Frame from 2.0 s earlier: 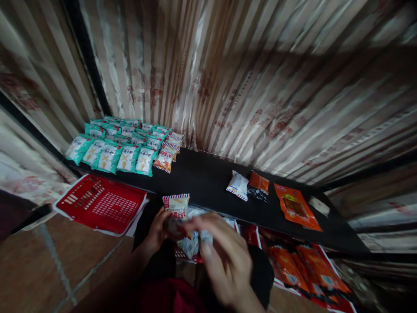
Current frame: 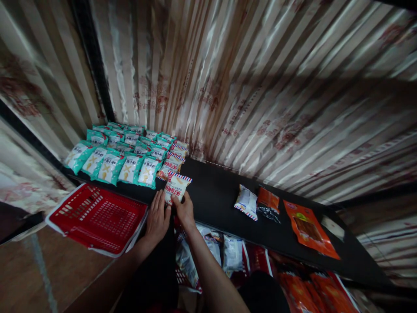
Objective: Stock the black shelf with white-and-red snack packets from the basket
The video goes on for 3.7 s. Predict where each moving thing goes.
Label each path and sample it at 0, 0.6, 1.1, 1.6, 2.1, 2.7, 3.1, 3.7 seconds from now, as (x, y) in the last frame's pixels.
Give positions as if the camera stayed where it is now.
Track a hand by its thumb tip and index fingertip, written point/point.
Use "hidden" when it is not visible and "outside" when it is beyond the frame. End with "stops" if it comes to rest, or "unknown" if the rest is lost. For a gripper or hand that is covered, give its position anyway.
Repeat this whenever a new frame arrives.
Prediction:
white-and-red snack packet: (175, 188) (174, 178) (171, 175) (171, 175) (169, 174) (169, 174) (169, 173) (167, 176)
right hand: (174, 195)/(176, 191) (172, 185)/(177, 179) (171, 183)/(175, 176) (169, 183)/(178, 175) (169, 182)/(176, 175) (168, 182)/(174, 176) (170, 186)/(178, 179) (175, 196)/(177, 186)

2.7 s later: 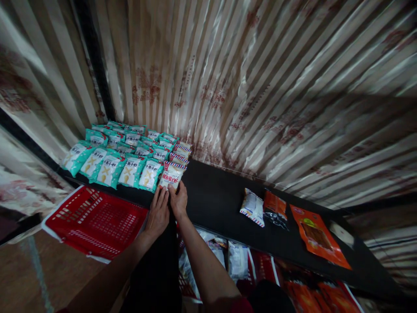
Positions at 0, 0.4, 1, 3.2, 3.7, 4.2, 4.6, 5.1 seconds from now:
left hand: (166, 207)/(170, 191) (166, 207)/(170, 192) (170, 210)/(172, 197) (194, 252)/(195, 241) (200, 257)/(202, 241) (201, 261)/(203, 246) (202, 273)/(207, 254) (202, 271)/(208, 255)
right hand: (171, 186)/(177, 179) (173, 190)/(181, 182) (178, 200)/(181, 190) (203, 256)/(204, 254) unknown

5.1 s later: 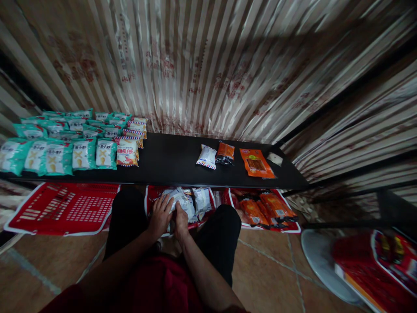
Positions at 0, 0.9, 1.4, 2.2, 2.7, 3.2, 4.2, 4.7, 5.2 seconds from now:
white-and-red snack packet: hidden hidden hidden (172, 203) (175, 200) (176, 198) (174, 194) (169, 191) (171, 191)
right hand: (178, 201)/(173, 204) (173, 203)/(168, 211) (167, 211)/(168, 198) (177, 203)/(177, 198) (184, 199)/(180, 198) (184, 197)/(179, 199) (182, 192)/(176, 197) (175, 194)/(172, 191) (174, 196)/(173, 193)

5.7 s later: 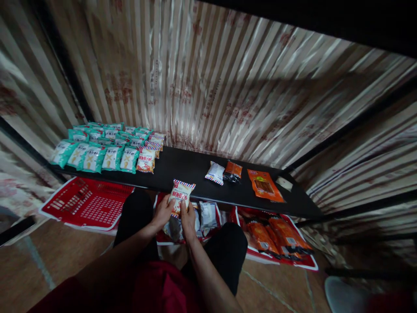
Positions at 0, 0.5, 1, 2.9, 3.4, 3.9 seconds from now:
white-and-red snack packet: (180, 197) (180, 197) (187, 189) (194, 179) (193, 172) hidden
left hand: (175, 200)/(175, 196) (176, 199)/(176, 196) (181, 190)/(181, 188) unknown
right hand: (183, 201)/(181, 199) (187, 201)/(181, 200) (190, 193)/(186, 193) (199, 183)/(196, 185) (198, 173)/(195, 176) unknown

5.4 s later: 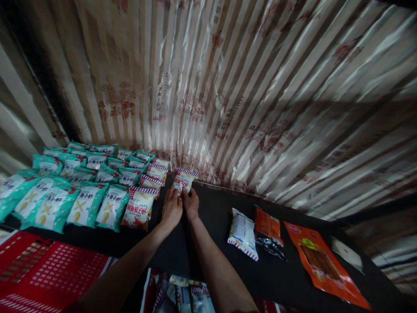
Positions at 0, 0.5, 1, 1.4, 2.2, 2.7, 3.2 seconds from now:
white-and-red snack packet: (184, 182) (182, 176) (179, 174) (177, 174) (177, 175) (176, 180) (176, 180)
left hand: (179, 198)/(180, 190) (177, 190)/(177, 185) (176, 189)/(175, 184) (175, 190)/(174, 184) (175, 193)/(174, 187) (181, 221)/(184, 212) outside/(194, 304)
right hand: (185, 189)/(185, 188) (184, 183)/(184, 182) (182, 180)/(182, 181) (179, 180)/(179, 181) (180, 183)/(185, 177) (190, 204)/(192, 196) (202, 291)/(194, 271)

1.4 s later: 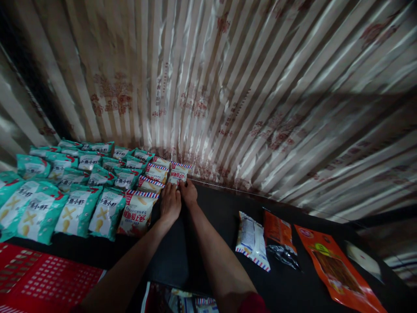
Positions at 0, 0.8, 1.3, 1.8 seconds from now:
left hand: (177, 192)/(175, 185) (177, 196)/(175, 189) (183, 229)/(187, 217) outside
right hand: (181, 180)/(181, 182) (181, 185)/(187, 177) (194, 208)/(195, 199) outside/(199, 288)

